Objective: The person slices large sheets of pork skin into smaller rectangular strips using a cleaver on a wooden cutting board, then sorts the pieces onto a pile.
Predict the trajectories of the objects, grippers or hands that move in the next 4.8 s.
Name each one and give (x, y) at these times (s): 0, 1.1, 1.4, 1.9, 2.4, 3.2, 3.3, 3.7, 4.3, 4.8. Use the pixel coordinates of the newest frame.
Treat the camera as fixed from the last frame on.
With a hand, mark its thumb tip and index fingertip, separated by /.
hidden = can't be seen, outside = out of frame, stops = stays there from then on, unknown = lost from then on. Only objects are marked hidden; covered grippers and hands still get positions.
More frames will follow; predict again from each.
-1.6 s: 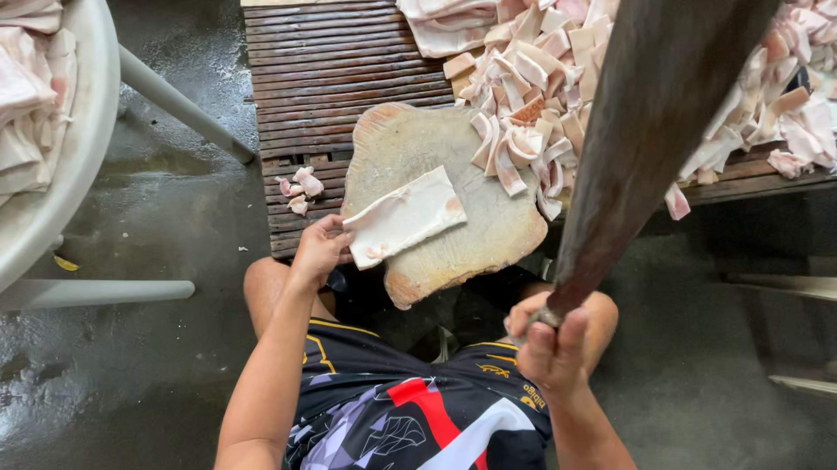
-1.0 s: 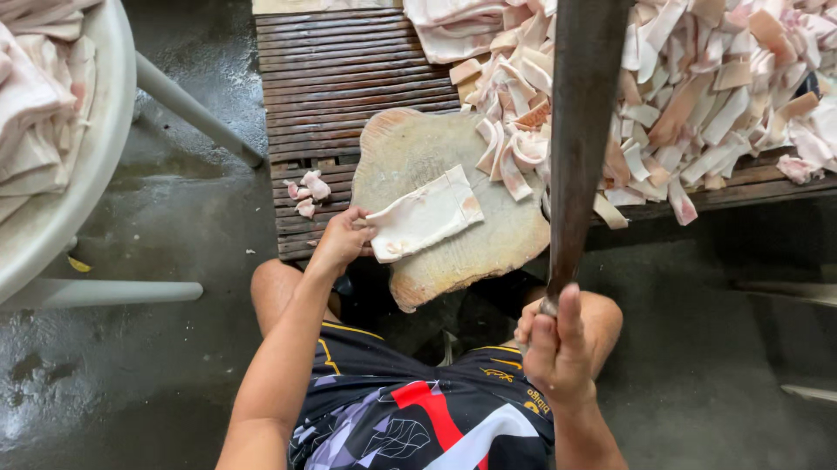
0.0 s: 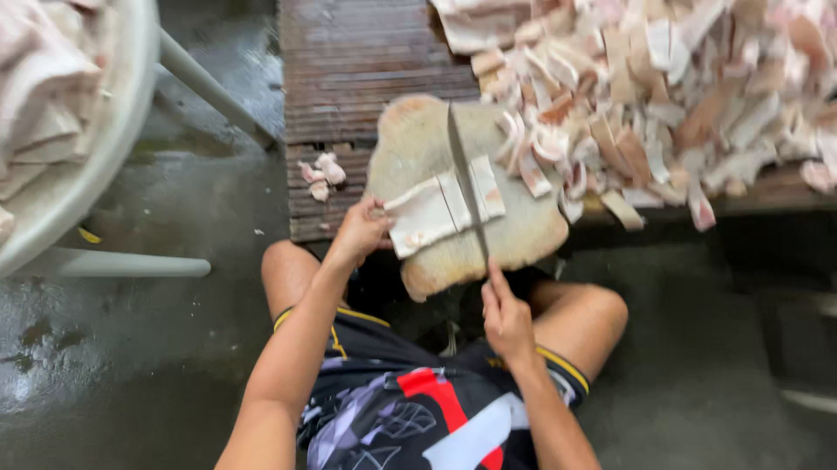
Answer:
long steel cleaver: (468, 189) (493, 145) (443, 196) (410, 212) (601, 200) (610, 202) (599, 202) (610, 194) (594, 186) (540, 220)
rectangular white pork skin piece: (443, 206) (442, 211) (441, 210) (450, 204) (487, 200) (516, 202) (520, 200) (526, 192) (555, 89) hidden
left hand: (395, 230)/(393, 218) (394, 224)/(391, 225) (392, 221)/(394, 225) (364, 218)/(367, 223) (442, 217)/(485, 206) (476, 207)/(534, 202) (490, 199)/(548, 198) (498, 215)/(556, 208) (549, 99)/(549, 61) (461, 63)/(459, 68)
right hand: (486, 293)/(492, 261) (479, 320)/(490, 299) (470, 309)/(476, 277) (448, 308)/(447, 276) (554, 316)/(580, 289) (574, 288)/(593, 269) (565, 291)/(583, 270) (567, 293)/(588, 270) (560, 276)/(583, 253) (522, 309)/(549, 277)

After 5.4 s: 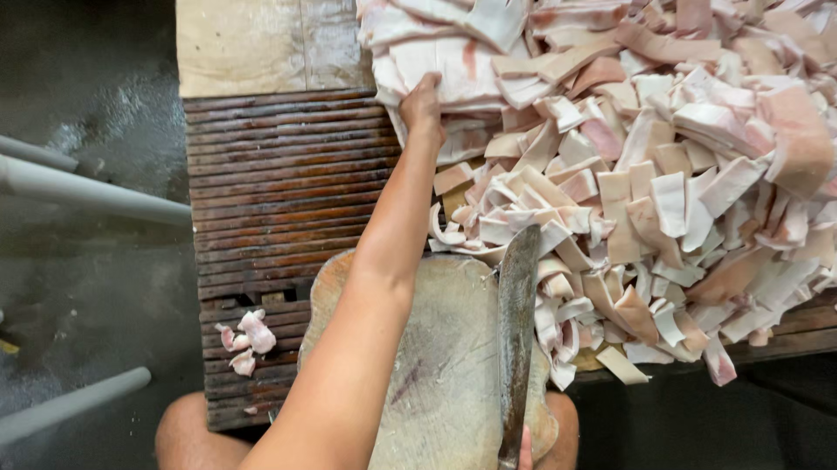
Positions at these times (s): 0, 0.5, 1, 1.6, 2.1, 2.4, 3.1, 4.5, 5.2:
long steel cleaver: (517, 342) (522, 344) (550, 162) (455, 57) (536, 52) (611, 54) (479, 232) (397, 167) (397, 167)
broad pork skin sheets with red streak: (447, 72) (457, 79) (473, 99) (446, 96) (443, 93) (463, 102) (456, 108) (341, 218) (288, 182)
bunch of folded pink-white pork skin: hidden hidden hidden hidden hidden hidden hidden (437, 108) (453, 119)
left hand: (438, 75)/(438, 79) (441, 83)/(425, 82) (441, 106)/(440, 112) (440, 115)/(442, 114) (441, 123)/(443, 132) (439, 138)/(440, 135) (435, 139)/(435, 141) (353, 173)/(355, 182) (451, 117)/(454, 123)
right hand: (494, 449)/(528, 404) outside/(536, 439) (549, 298)/(577, 258) (474, 139)/(477, 154) (567, 149)/(563, 161) (638, 172)/(658, 147) (567, 361)/(572, 318) (478, 227)/(460, 228) (492, 115)/(496, 120)

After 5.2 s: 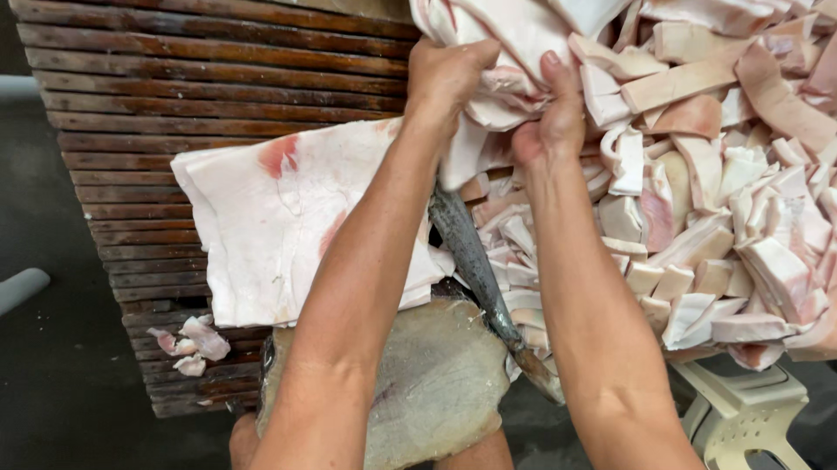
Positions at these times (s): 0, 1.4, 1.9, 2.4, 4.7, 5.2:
bunch of folded pink-white pork skin: (504, 65) (271, 262) stops
bunch of pork skin with pink meat band: hidden outside outside (530, 3) (436, 266) (436, 266)
left hand: (496, 52)/(492, 50) outside unknown
right hand: (551, 58)/(545, 51) outside outside outside unknown

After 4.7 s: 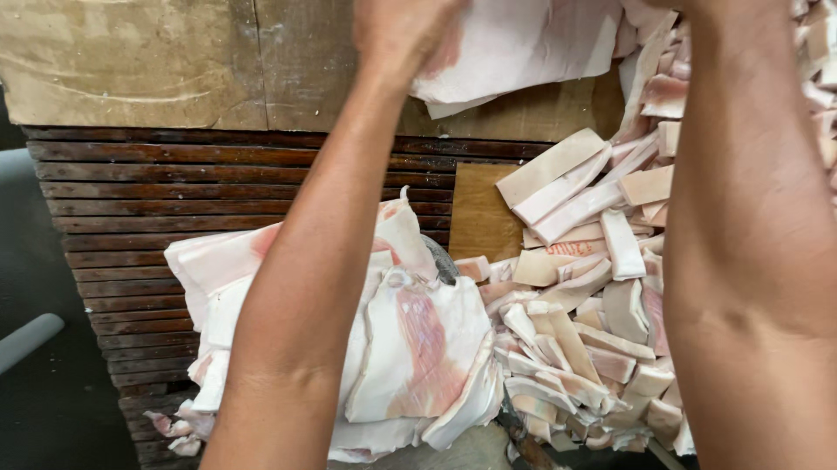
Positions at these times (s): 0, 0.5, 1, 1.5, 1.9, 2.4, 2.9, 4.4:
bunch of white pork skin with orange spot: (517, 46) (544, 60) (404, 320) (398, 303) (433, 274) (454, 273) (455, 247) (463, 218)
notched pork skin sheet with red patches: hidden hidden hidden hidden hidden hidden outside (205, 333)
smooth white pork skin sheet: hidden hidden (596, 118) (527, 48) (514, 42) (586, 129) (586, 129) (564, 9)
left hand: outside (528, 78)/(491, 43) (334, 457)/(327, 407) (273, 433)/(297, 379) (377, 423)/(391, 391) outside outside (305, 382)/(275, 339)

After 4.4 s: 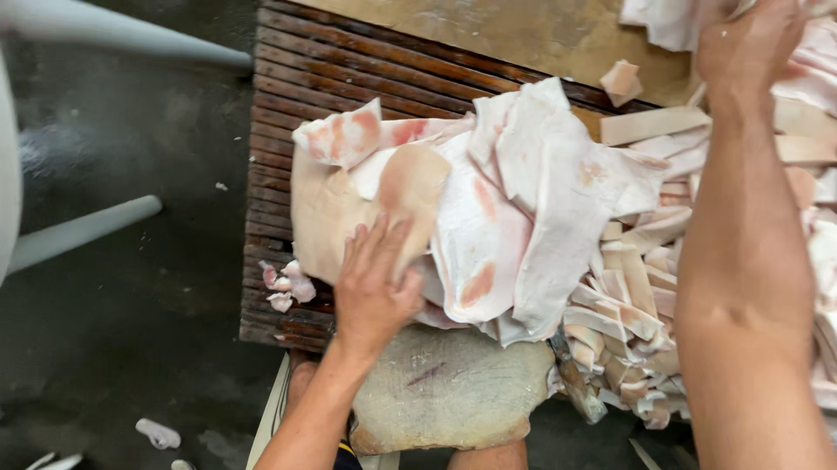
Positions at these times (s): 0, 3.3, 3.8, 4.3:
notched pork skin sheet with red patches: (360, 196) (310, 72) stops
smooth white pork skin sheet: (680, 20) (501, 425) stops

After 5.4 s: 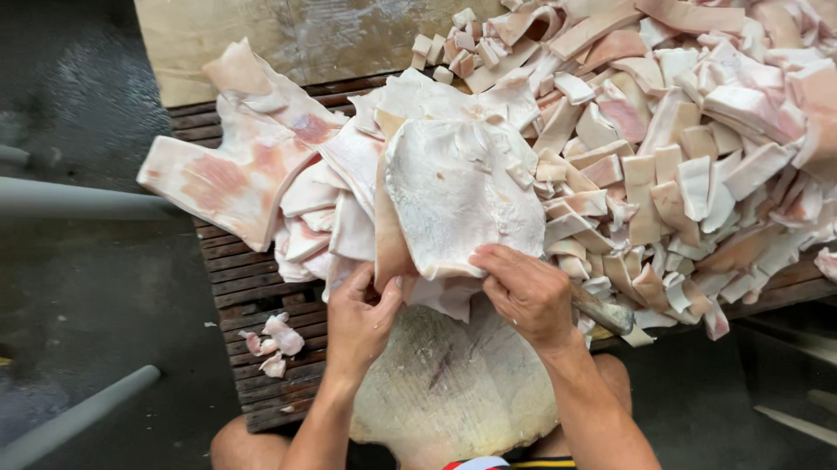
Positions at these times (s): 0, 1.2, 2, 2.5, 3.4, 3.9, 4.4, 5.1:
long steel cleaver: (588, 305) (522, 211) (481, 314) (496, 305) (441, 331) (761, 399) (505, 299) (545, 318)
folded white and tan pork skin sheets: (458, 196) (444, 146) (458, 182) (503, 185) (525, 457) stops
tapered white pork skin piece: hidden hidden hidden hidden (414, 369) (403, 362) (400, 372) (397, 356)
left hand: (399, 277)/(400, 274) (376, 305)/(381, 293) (373, 243)/(353, 219) (391, 133)/(362, 65) (357, 400)/(360, 371) (349, 399)/(346, 368) (357, 399)/(356, 370) (362, 384)/(362, 356)
right hand: (487, 267)/(477, 253) (562, 282)/(573, 258) (508, 436)/(489, 435) (521, 420)/(500, 388) (479, 458)/(482, 433) outside outside/(561, 459) outside

